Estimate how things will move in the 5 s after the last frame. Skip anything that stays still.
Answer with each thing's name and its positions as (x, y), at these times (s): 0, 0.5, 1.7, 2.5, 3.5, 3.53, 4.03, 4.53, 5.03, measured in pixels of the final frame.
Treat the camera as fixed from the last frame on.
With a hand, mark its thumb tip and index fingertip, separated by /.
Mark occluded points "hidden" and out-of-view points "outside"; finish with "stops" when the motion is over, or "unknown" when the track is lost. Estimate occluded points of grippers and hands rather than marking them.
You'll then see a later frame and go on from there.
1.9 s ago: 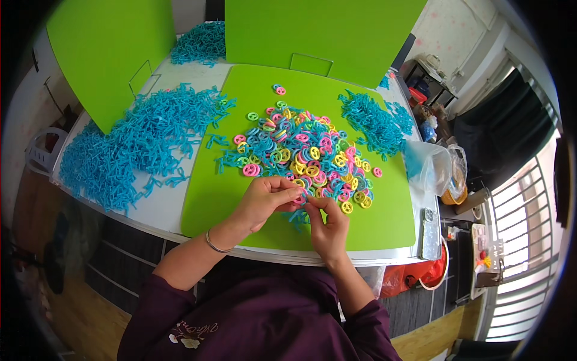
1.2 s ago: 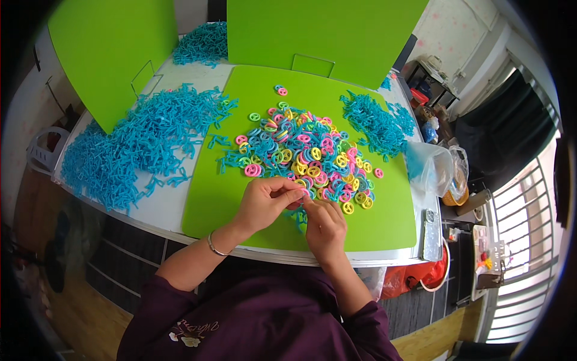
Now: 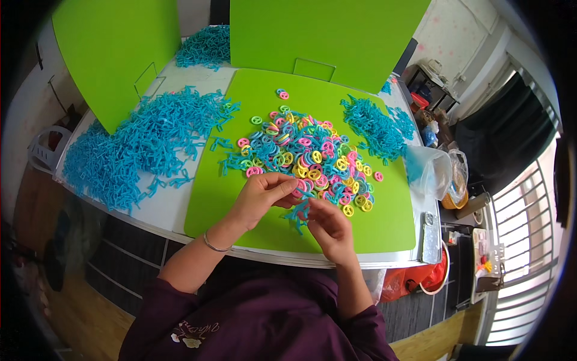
blue plastic toy frame: (306, 194) (315, 212) (338, 192) (339, 194) (315, 203) (315, 203) (320, 201) (320, 200) (362, 247)
pink plastic wheel: hidden hidden hidden hidden (312, 194) (311, 194) (316, 194) (316, 195) (349, 241)
left hand: (293, 182)/(299, 186) (301, 194)/(304, 197) (303, 191)/(307, 184) (306, 190)/(306, 182) (309, 191)/(312, 189) (308, 190)/(311, 188) (309, 187)/(315, 186) (308, 190)/(315, 187) (275, 166)/(272, 153)
right hand: (308, 223)/(313, 195) (320, 215)/(318, 200) (337, 200)/(335, 193) (340, 198)/(339, 189) (315, 206)/(318, 192) (315, 206)/(318, 191) (313, 205)/(318, 190) (318, 205)/(322, 190) (356, 256)/(361, 235)

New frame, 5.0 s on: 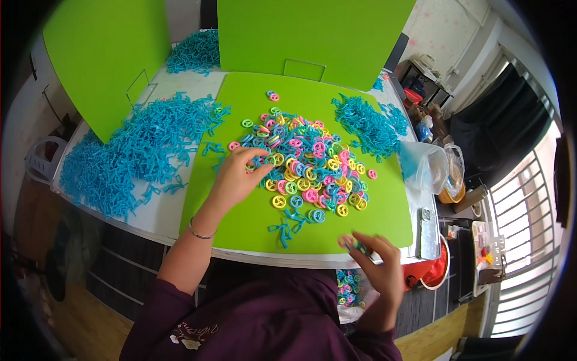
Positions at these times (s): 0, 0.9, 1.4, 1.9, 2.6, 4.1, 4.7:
blue plastic toy frame: (296, 219) (296, 219) (303, 219) (323, 193) (314, 199) (327, 209) (314, 215)
yellow plastic wheel: (279, 201) (284, 200) (289, 174) (303, 185) (307, 191) (321, 220) (310, 225)
yellow plastic wheel: hidden hidden hidden hidden hidden (274, 185) (304, 194)
left hand: (269, 168)/(266, 155) (280, 203)/(281, 195) (287, 176)/(288, 173) (298, 183)/(303, 179) (300, 188)/(302, 186) (279, 188)/(279, 175) (298, 188)/(304, 198)
right hand: (353, 256)/(358, 234) (296, 220)/(301, 207) (298, 221)/(300, 206) (318, 199)/(322, 184) (309, 203)/(309, 193) (334, 199)/(331, 193) (313, 201)/(312, 194)

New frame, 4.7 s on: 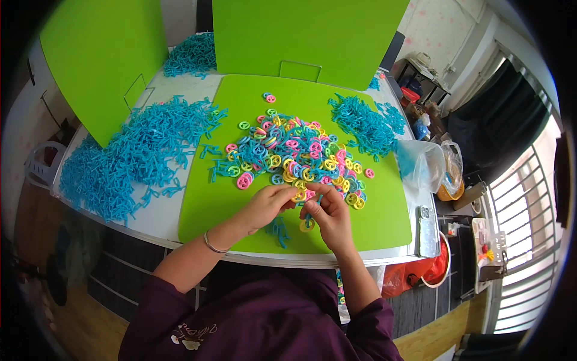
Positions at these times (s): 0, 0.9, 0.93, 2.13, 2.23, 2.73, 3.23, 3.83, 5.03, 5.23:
blue plastic toy frame: hidden hidden hidden (271, 216) (279, 210) (321, 198) (314, 194) (307, 198) (333, 208) (331, 207)
green plastic wheel: (290, 192) (290, 192) (290, 192) (290, 192) (290, 192) (290, 195) (298, 189) (301, 193) (330, 218) (326, 216)
left hand: (293, 189)/(300, 198) (298, 196)/(297, 208) (299, 197)/(296, 208) (265, 225)/(267, 209) (275, 221)/(278, 206) (291, 204)/(298, 183) (295, 190)/(296, 184) (294, 192)/(297, 187) (310, 210)/(311, 202) (311, 210)/(311, 201)
right hand: (308, 201)/(308, 194) (310, 199)/(311, 200) (310, 199)/(310, 200) (376, 286)/(370, 274) (366, 278)/(362, 261) (315, 204)/(317, 193) (311, 201)/(312, 195) (307, 205)/(310, 193) (347, 197)/(345, 192) (341, 195)/(336, 186)

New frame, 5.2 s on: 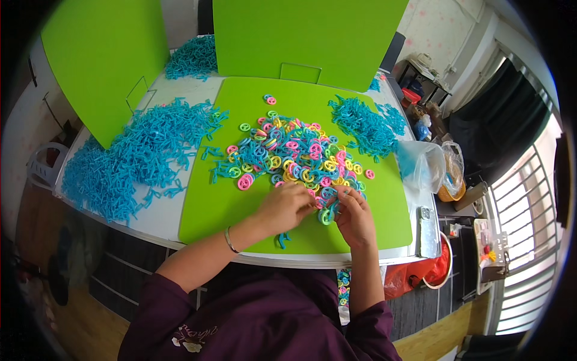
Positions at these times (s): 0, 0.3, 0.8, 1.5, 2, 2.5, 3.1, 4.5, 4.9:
blue plastic toy frame: (331, 208) (339, 205) (341, 205) (335, 212) (323, 217) (317, 221) (313, 220) hidden hidden
green plastic wheel: (325, 217) (338, 215) (340, 216) (330, 221) (322, 232) (319, 233) (312, 231) hidden hidden
green plastic wheel: hidden hidden (322, 211) (321, 210) (312, 203) (306, 211) (304, 212) hidden hidden
left hand: (311, 210)/(311, 202) (322, 227)/(325, 212) (315, 208)/(318, 202) (317, 216)/(322, 210) (310, 201)/(311, 196) (309, 199)/(312, 204) (305, 201)/(306, 207) (277, 219)/(278, 203) (282, 214)/(283, 200)
right hand: (340, 196)/(336, 187) (344, 192)/(340, 187) (347, 192)/(343, 186) (342, 194)/(338, 193) (325, 204)/(322, 196) (317, 214)/(315, 210) (311, 209)/(309, 206) (379, 290)/(376, 279) (292, 236)/(306, 231)

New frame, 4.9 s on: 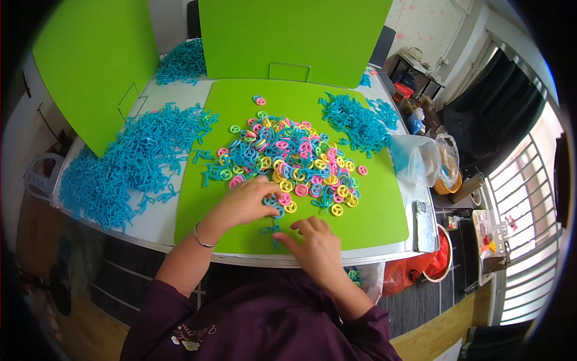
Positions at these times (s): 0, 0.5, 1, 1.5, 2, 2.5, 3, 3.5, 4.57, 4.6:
blue plastic toy frame: (275, 237) (304, 215) (309, 214) (303, 214) (306, 214) (301, 202) (323, 201) (309, 196) (293, 183) (292, 183)
blue plastic wheel: (270, 200) (278, 211) (297, 204) (297, 205) (299, 204) (291, 187) (312, 210) (303, 212) hidden hidden
blue plastic wheel: hidden hidden hidden hidden hidden hidden (273, 202) (298, 190) (285, 178) (285, 178)
left hand: (275, 214)/(275, 200) (280, 214)/(282, 205) (294, 197)/(301, 199) (294, 198)/(299, 201) (297, 197)/(299, 200) (295, 189)/(292, 199) (277, 204)/(275, 192) (290, 190)/(293, 185) (276, 174)/(278, 170) (276, 174)/(278, 170)
right hand: (286, 235)/(299, 231) (296, 215)/(296, 209) (309, 203)/(306, 203) (306, 203)/(306, 205) (313, 198)/(310, 201) (313, 213)/(312, 192) (322, 203)/(324, 197) (310, 196)/(307, 192) (288, 188)/(288, 176) (289, 188)/(290, 175)

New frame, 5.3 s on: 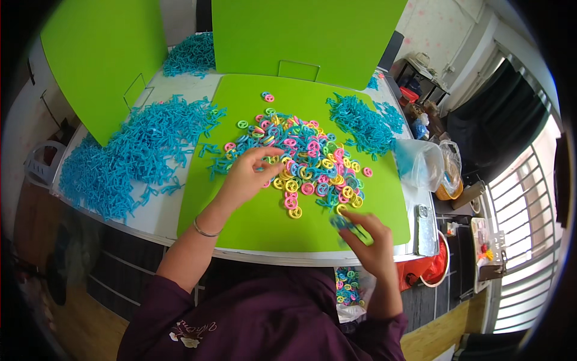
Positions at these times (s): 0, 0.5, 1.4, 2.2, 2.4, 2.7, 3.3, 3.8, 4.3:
blue plastic toy frame: hidden hidden (320, 185) (310, 189) (308, 193) (306, 186) (304, 190) (330, 195) (313, 198)
yellow plastic wheel: hidden hidden (303, 178) (300, 180) (303, 181) (301, 179) (303, 179) (327, 206) (314, 211)
left hand: (283, 168)/(283, 155) (297, 202)/(292, 193) (297, 174)/(301, 170) (296, 174)/(300, 172) (298, 179)/(300, 177) (295, 175)/(299, 173) (290, 172)/(297, 172) (284, 185)/(283, 167) (283, 171)/(281, 165)
right hand: (345, 235)/(346, 215) (349, 224)/(349, 204) (318, 185)/(316, 179) (315, 183)/(308, 186) (307, 192)/(300, 191) (306, 191)/(309, 181) (316, 198)/(305, 185) (336, 178)/(327, 176) (314, 185)/(311, 183)

